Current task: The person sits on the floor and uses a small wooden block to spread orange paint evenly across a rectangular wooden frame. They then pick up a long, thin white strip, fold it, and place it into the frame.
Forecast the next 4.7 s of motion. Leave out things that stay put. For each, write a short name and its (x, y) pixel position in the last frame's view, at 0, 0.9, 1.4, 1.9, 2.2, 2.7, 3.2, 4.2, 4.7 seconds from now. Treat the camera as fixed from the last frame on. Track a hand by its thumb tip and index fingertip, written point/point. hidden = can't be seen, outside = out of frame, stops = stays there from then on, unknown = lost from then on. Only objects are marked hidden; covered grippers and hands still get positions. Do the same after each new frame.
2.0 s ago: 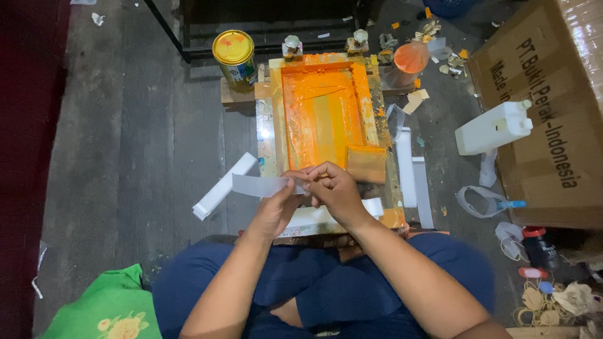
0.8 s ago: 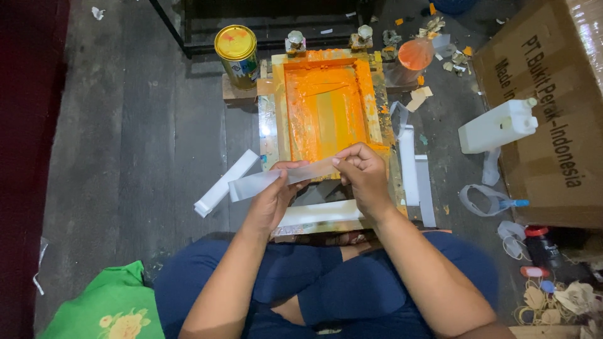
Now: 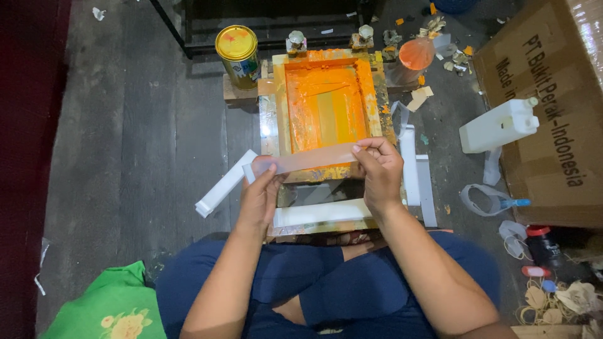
translucent white strip: (303, 160) (306, 153) (307, 154) (307, 154) (310, 153) (311, 149) (315, 151) (342, 167) (357, 177)
left hand: (274, 165)/(273, 160) (257, 160)/(252, 158) (257, 159)/(252, 157) (261, 163)/(251, 145) (260, 163)/(252, 141) (259, 159)/(262, 146) (265, 158)/(269, 154) (291, 172)/(292, 173) (308, 182)/(304, 184)
right hand: (355, 146)/(358, 144) (357, 145)/(359, 142) (356, 150)/(355, 149) (345, 150)/(355, 145) (351, 148)/(366, 133) (352, 148)/(355, 135) (360, 144)/(353, 139) (324, 164)/(320, 159) (300, 183)/(299, 177)

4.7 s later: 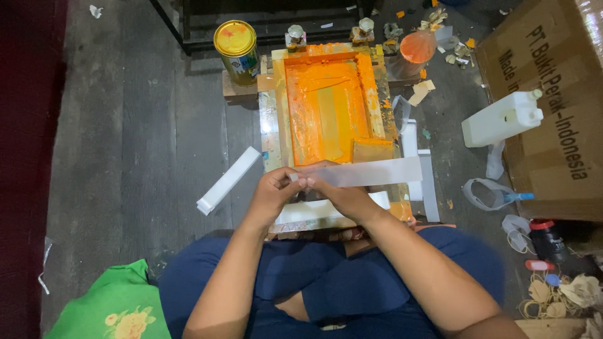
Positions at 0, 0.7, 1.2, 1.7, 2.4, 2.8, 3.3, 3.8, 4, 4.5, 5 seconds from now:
translucent white strip: (358, 173) (347, 169) (319, 167) (295, 164) (290, 158) (280, 166) (257, 184) (259, 180) (265, 177) (282, 166) (296, 159)
left hand: (309, 179)/(305, 182) (298, 174)/(296, 177) (270, 166)/(269, 170) (252, 162)/(250, 162) (247, 157)/(245, 154) (279, 164)/(283, 146) (303, 177)/(314, 161) (295, 169)/(313, 161) (289, 167)/(307, 160) (278, 163)/(294, 160) (271, 158)/(284, 165)
right hand: (301, 180)/(300, 174) (319, 169)/(316, 163) (327, 163)/(322, 158) (332, 161)/(326, 152) (346, 150)/(338, 143) (336, 160)/(326, 150) (312, 180)/(311, 175) (317, 176)/(314, 172) (322, 171)/(319, 166) (336, 157)/(336, 154) (349, 147)/(347, 149)

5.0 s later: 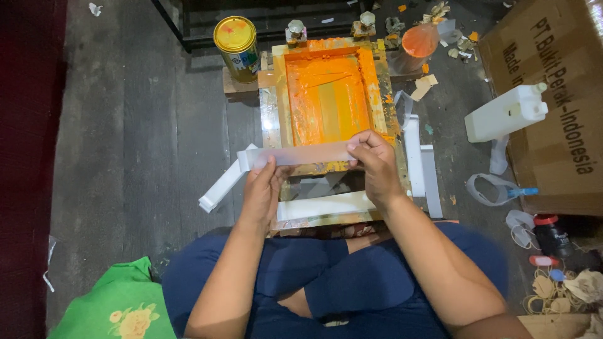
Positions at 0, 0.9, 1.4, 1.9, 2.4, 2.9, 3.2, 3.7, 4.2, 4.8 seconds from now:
translucent white strip: (297, 155) (305, 154) (305, 155) (310, 154) (319, 153) (330, 149) (336, 145) (340, 150) (338, 152) (334, 153)
left hand: (272, 154)/(284, 161) (270, 156)/(266, 146) (264, 153)/(265, 148) (266, 153)/(268, 152) (275, 155)/(276, 157) (287, 160)/(286, 160) (294, 164)/(296, 163) (325, 188)/(324, 183) (326, 191)/(326, 188) (328, 194)/(327, 187)
right hand: (350, 143)/(348, 144) (356, 142)/(354, 144) (357, 142)/(354, 143) (350, 144)/(349, 146) (333, 157)/(338, 161) (334, 155)/(340, 154) (343, 149)/(347, 149) (346, 143)/(349, 145) (346, 144)/(350, 142) (342, 144)/(343, 138)

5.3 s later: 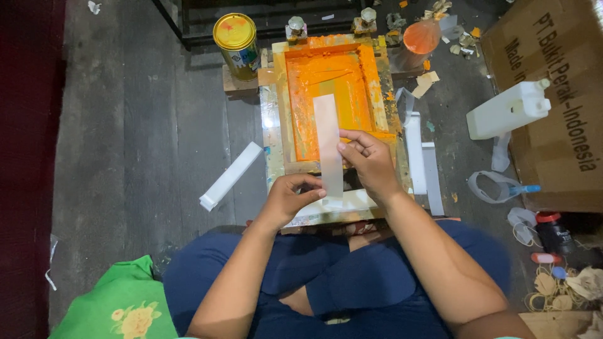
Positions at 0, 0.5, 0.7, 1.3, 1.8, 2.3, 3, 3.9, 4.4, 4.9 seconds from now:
translucent white strip: (330, 151) (327, 153) (327, 153) (326, 166) (331, 170) (336, 180) (337, 180) (337, 183) (337, 183) (337, 176)
small wooden squeegee block: (383, 142) (383, 142) (383, 142) (383, 142) (383, 142) (383, 142) hidden hidden (371, 151) (382, 129)
left hand: (327, 191)/(325, 182) (327, 191)/(323, 182) (326, 191)/(323, 180) (322, 192)/(317, 175) (325, 196)/(321, 179) (328, 203)/(326, 185) (327, 204)/(327, 186) stops
right hand: (340, 144)/(339, 132) (338, 148)/(336, 133) (337, 149)/(335, 133) (347, 148)/(344, 130) (363, 172)/(359, 131) (367, 172)/(360, 132) (383, 169)/(360, 131) (376, 166)/(351, 128) (375, 164)/(351, 130) (380, 154)/(371, 135)

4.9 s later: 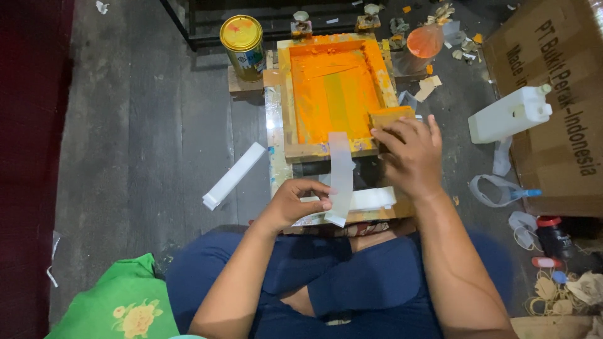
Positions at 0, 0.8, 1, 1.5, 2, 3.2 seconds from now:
translucent white strip: (341, 176) (352, 205) (339, 177) (333, 164) (332, 160) (335, 159)
wooden screen frame with orange paint: (336, 96) (340, 82) stops
small wooden squeegee block: (392, 125) (407, 94) stops
left hand: (332, 208)/(331, 191) (335, 223)/(340, 210) (330, 203)/(332, 187) (321, 188)/(320, 169) (324, 186)/(320, 172) (344, 198)/(336, 185)
right hand: (383, 155)/(375, 136) (392, 123)/(398, 108) stops

